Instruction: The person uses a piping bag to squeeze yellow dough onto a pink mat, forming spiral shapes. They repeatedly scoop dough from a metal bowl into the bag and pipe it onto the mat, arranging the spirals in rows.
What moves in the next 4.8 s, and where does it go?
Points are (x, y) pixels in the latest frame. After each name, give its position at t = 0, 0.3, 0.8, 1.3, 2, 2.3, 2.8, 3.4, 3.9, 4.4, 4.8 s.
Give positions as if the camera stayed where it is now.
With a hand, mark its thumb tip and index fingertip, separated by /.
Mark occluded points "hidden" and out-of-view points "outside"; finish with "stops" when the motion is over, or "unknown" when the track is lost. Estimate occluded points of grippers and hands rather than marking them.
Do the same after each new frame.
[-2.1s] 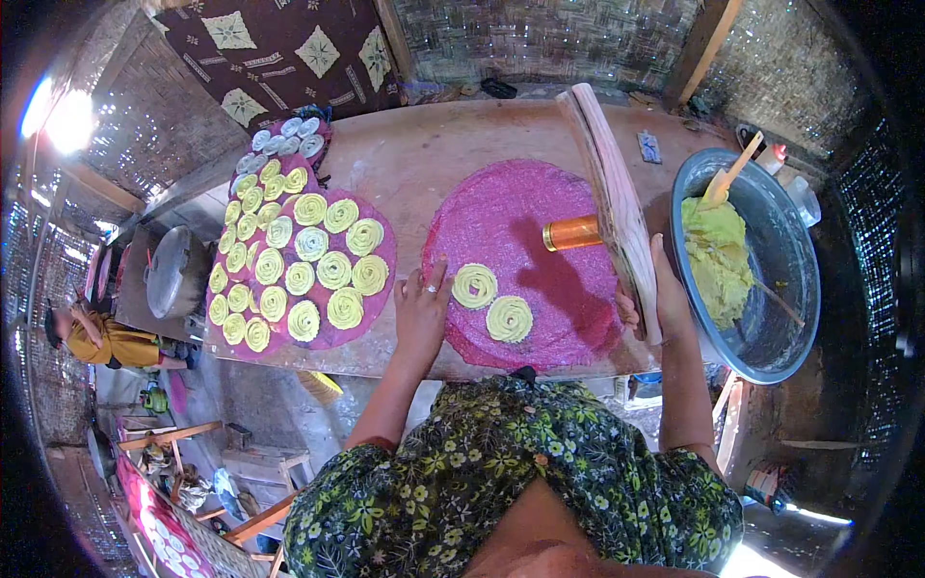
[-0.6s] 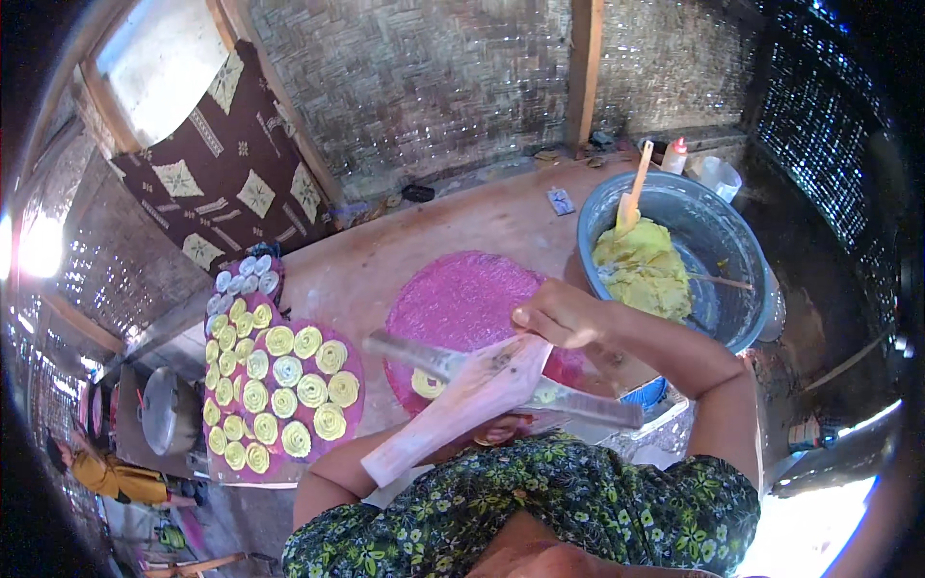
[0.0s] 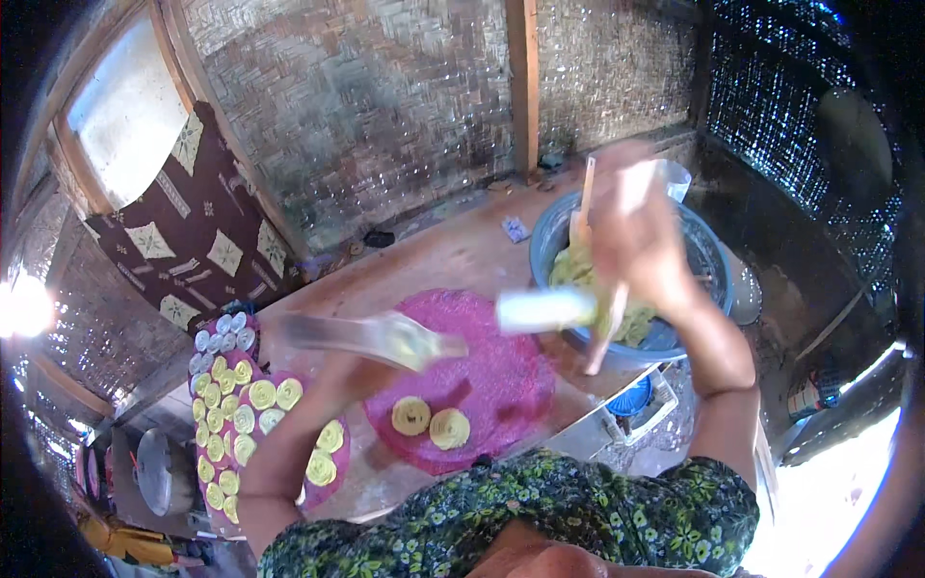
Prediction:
wooden dough press handle with copper barrel: (387, 340) (311, 235) (400, 264) (390, 297) (384, 292) (384, 265) (476, 255) (391, 230) (382, 249) (438, 279) (440, 239)
wooden press handle with white plunger: (607, 296) (480, 206) (442, 308) (441, 320) (438, 318) (433, 308) (373, 259) (359, 293) (317, 307) (328, 295) (425, 293)
long metal dough knife: (697, 277) (697, 277) (653, 270) (629, 280) (614, 304) (633, 267) (563, 225) (475, 212) (462, 249) (470, 267) (445, 164)
left hand: (410, 353)/(419, 327) (336, 241)/(332, 215) (435, 274)/(422, 258) (418, 299)/(414, 287) (412, 292)/(410, 281) (415, 269)/(405, 256) (479, 251)/(468, 225) (421, 231)/(403, 203) (411, 250)/(404, 229) (428, 260)/(418, 234) (454, 229)/(436, 216)
right hand: (593, 217)/(591, 178) (616, 166)/(572, 171) (686, 271)/(684, 270) (658, 290)/(656, 286) (642, 307)/(637, 305) (678, 268)/(670, 257) (619, 225)/(609, 216) (577, 234)/(548, 207) (560, 264)/(532, 234) (523, 285)/(493, 257) (498, 257)/(491, 213)

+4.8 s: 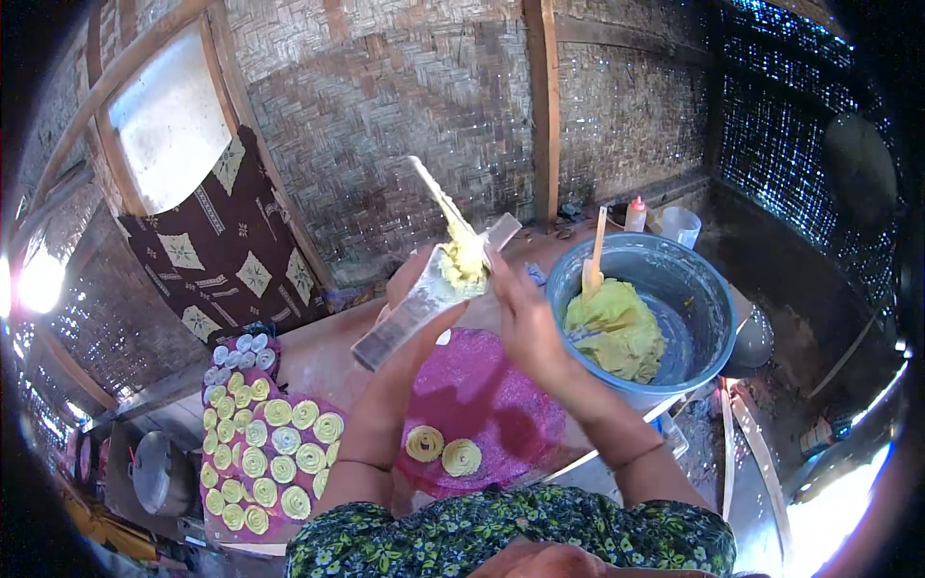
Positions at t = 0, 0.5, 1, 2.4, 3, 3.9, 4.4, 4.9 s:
wooden dough press handle with copper barrel: (445, 283) (438, 274) (366, 254) (435, 400) (392, 374) (368, 385) (369, 394) (383, 398)
wooden press handle with white plunger: (431, 332) (365, 319) (427, 339) (451, 360) (405, 333) (368, 358) (372, 367) (382, 372)
long metal dough knife: (451, 214) (491, 295) (582, 325) (622, 349) stops
left hand: (458, 274)/(442, 262) (456, 271)/(441, 253) (396, 265)/(397, 258) (466, 434)/(467, 405) (312, 310)/(340, 287) (291, 356)/(303, 339) (294, 363)/(304, 350) (297, 367)/(298, 358)
right hand: (498, 298)/(492, 258) (524, 340)/(515, 315) (597, 338)/(593, 327) (530, 411)/(468, 374) (441, 341)/(438, 393) (400, 363)/(416, 386) (403, 372)/(421, 399) (413, 379)/(401, 404)

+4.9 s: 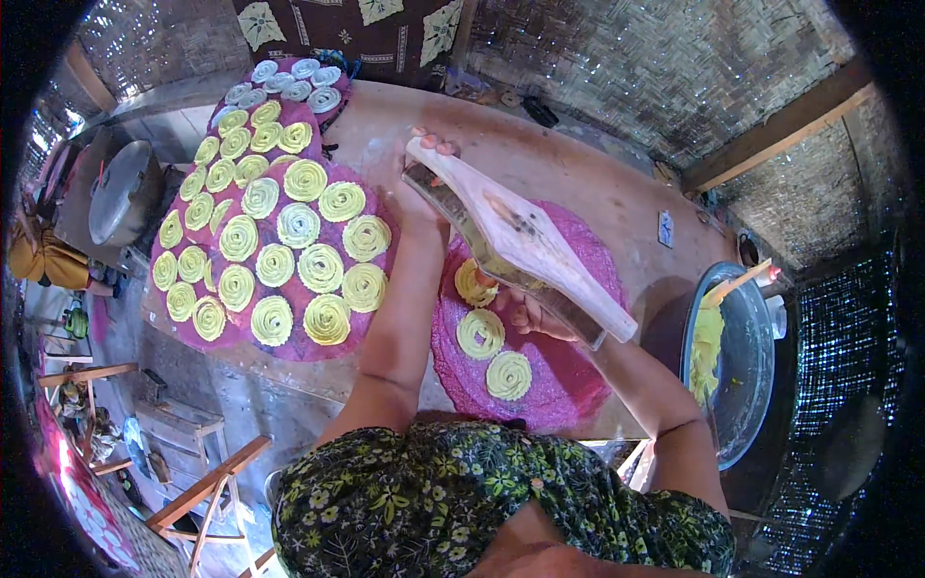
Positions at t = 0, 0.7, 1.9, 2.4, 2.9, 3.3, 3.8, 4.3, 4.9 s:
wooden dough press handle with copper barrel: (494, 260) (498, 241) (552, 225) (536, 231) (538, 198) (522, 183) (450, 194) (410, 214) (436, 239)
wooden press handle with white plunger: (517, 231) (540, 226) (577, 206) (557, 214) (561, 173) (541, 145) (485, 161) (449, 177) (470, 201)
left hand: (404, 144)/(416, 134) (386, 102)/(432, 103) (467, 109)/(498, 112) (451, 125)/(476, 129) (448, 85)/(449, 87) (397, 73)/(401, 71) (224, 141)/(280, 139) (155, 221)/(241, 189) (163, 188)/(247, 191)
right hand: (539, 261)/(499, 272) (570, 221)/(523, 230) (607, 217)/(594, 260) (603, 223)/(575, 264) (589, 208)/(550, 208) (574, 201)/(536, 223) (564, 231)/(547, 243) (535, 231)/(530, 236) (521, 242)/(520, 232)

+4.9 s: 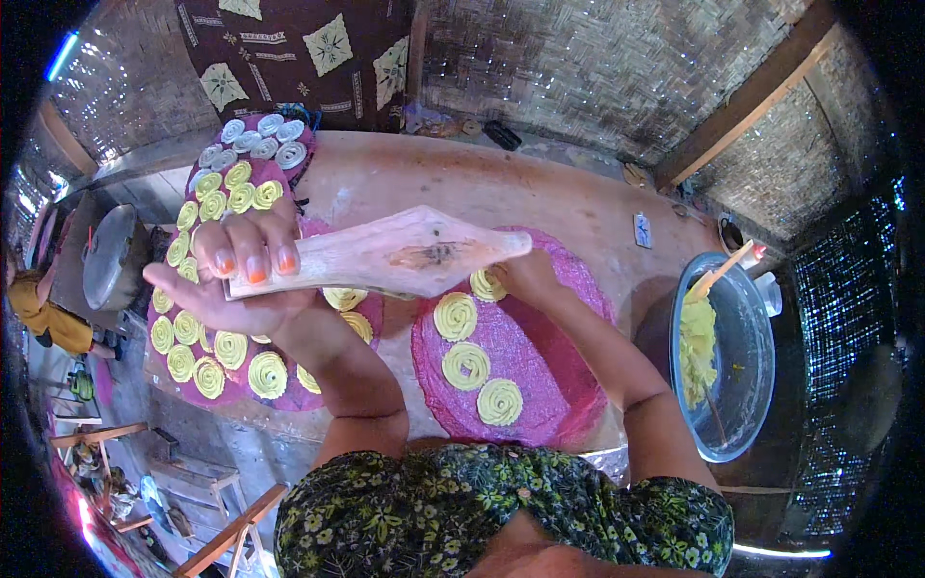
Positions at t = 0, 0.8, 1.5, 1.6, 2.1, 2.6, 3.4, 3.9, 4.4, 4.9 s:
wooden dough press handle with copper barrel: (390, 293) (508, 302) (529, 309) (547, 303) (565, 296) (600, 291) (614, 323) (587, 328) (567, 443) (649, 290)
wooden press handle with white plunger: (416, 253) (531, 287) (551, 293) (567, 291) (591, 290) (624, 291) (637, 325) (606, 332) (583, 433) (725, 435)
left hand: (146, 275)/(215, 277) (428, 195)/(453, 212) (439, 191)/(465, 213) (460, 185)/(488, 208) (535, 258)/(532, 282) (498, 286)/(493, 272) (478, 319)/(477, 305) (531, 340)/(537, 300) (571, 440)/(588, 409) (618, 434)/(645, 403)
right hand: (495, 269)/(493, 260) (567, 286)/(554, 335) (586, 303)/(585, 348) (601, 303)/(596, 344) (627, 312)/(602, 354) (650, 318)/(614, 350) (656, 357)/(619, 388) (630, 381)/(603, 386) (648, 405)/(635, 392) (701, 456)/(740, 419)

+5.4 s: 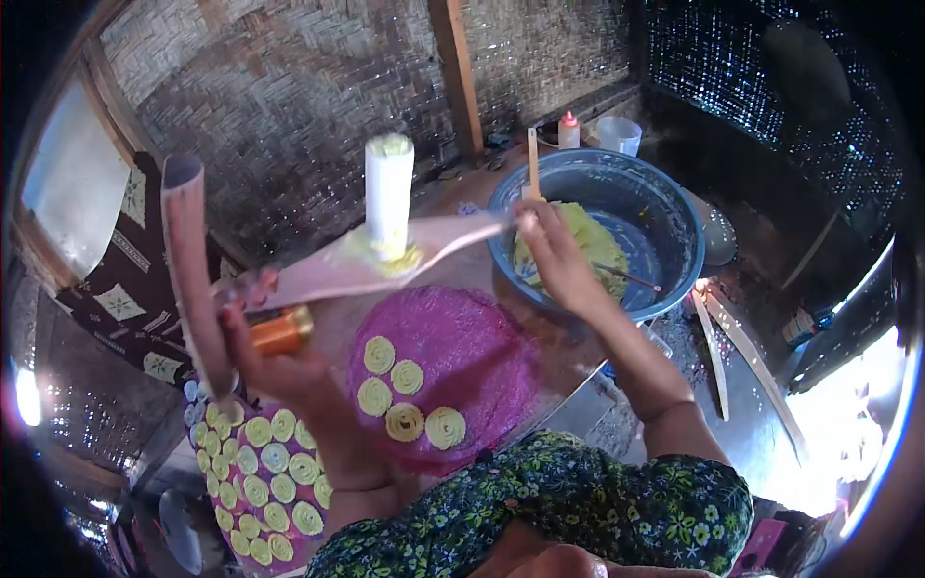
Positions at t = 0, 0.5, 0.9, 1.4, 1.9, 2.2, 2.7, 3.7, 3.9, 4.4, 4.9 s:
wooden dough press handle with copper barrel: (205, 296) (385, 311) (377, 323) (388, 318) (426, 251) (415, 254) (308, 280) (350, 302) (312, 296) (307, 259) (369, 228)
wooden press handle with white plunger: (382, 256) (445, 336) (438, 336) (451, 336) (321, 275) (310, 287) (268, 364) (259, 350) (263, 362) (274, 357) (295, 305)
long metal dough knife: (624, 276) (613, 248) (616, 277) (588, 290) (592, 248) (495, 211) (393, 269) (376, 276) (375, 285) (397, 265) (473, 222)
left hand: (251, 302)/(243, 287) (428, 311)/(406, 296) (413, 320)/(406, 306) (422, 314)/(407, 301) (436, 256)/(423, 229) (435, 256)/(413, 225) (346, 261)/(336, 239) (369, 287)/(343, 259) (345, 281)/(324, 255) (346, 245)/(327, 226) (386, 234)/(361, 211)
right hand: (544, 221)/(543, 207) (667, 263)/(659, 255) (643, 283)/(639, 272) (618, 302)/(611, 293) (662, 248)/(642, 239) (582, 194)/(547, 178) (515, 256)/(475, 235) (443, 265)/(420, 249) (480, 273)/(444, 254) (472, 298)/(453, 271) (535, 275)/(521, 256)

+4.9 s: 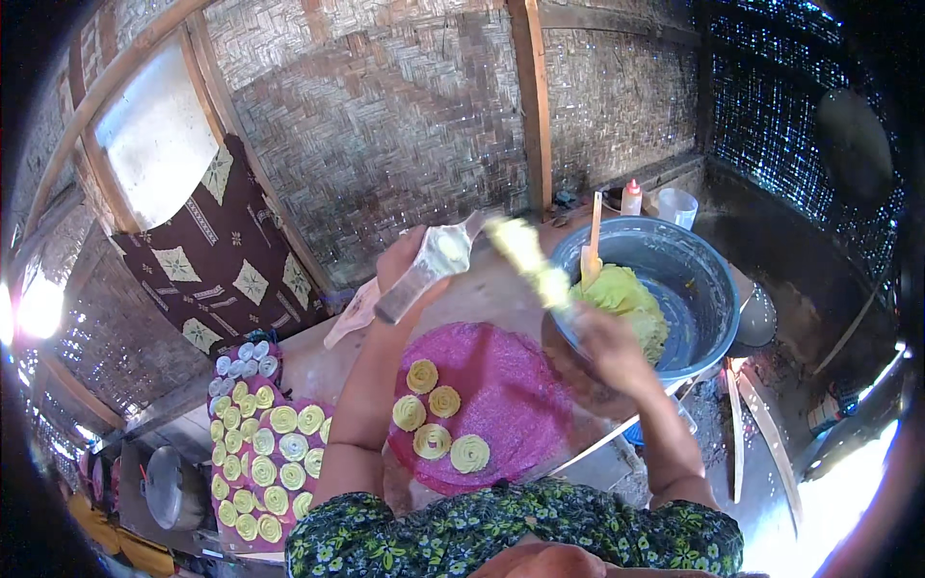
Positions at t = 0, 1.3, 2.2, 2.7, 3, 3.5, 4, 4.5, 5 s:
wooden dough press handle with copper barrel: (441, 257) (488, 419) (462, 363) (443, 385) (486, 371) (500, 363) (484, 363) (494, 350) (503, 347)
wooden press handle with white plunger: (358, 311) (539, 404) (494, 310) (462, 350) (501, 335) (533, 332) (520, 335) (531, 324) (540, 323)
long metal dough knife: (536, 269) (667, 338) stops
left hand: (456, 266)/(436, 240) (509, 462)/(511, 439) (397, 255)/(437, 231) (372, 319)/(401, 303) (408, 301)/(437, 289) (414, 341)/(424, 339) (447, 368)/(458, 370) (449, 379)/(454, 384) (443, 391)/(444, 387)
right hand: (582, 325)/(572, 306) (541, 452)/(521, 372) (557, 348)/(503, 392) (500, 374)/(489, 397) (546, 364)/(536, 381) (563, 376)/(544, 379) (550, 376)/(526, 377) (555, 369)/(529, 366) (564, 369)/(535, 370)

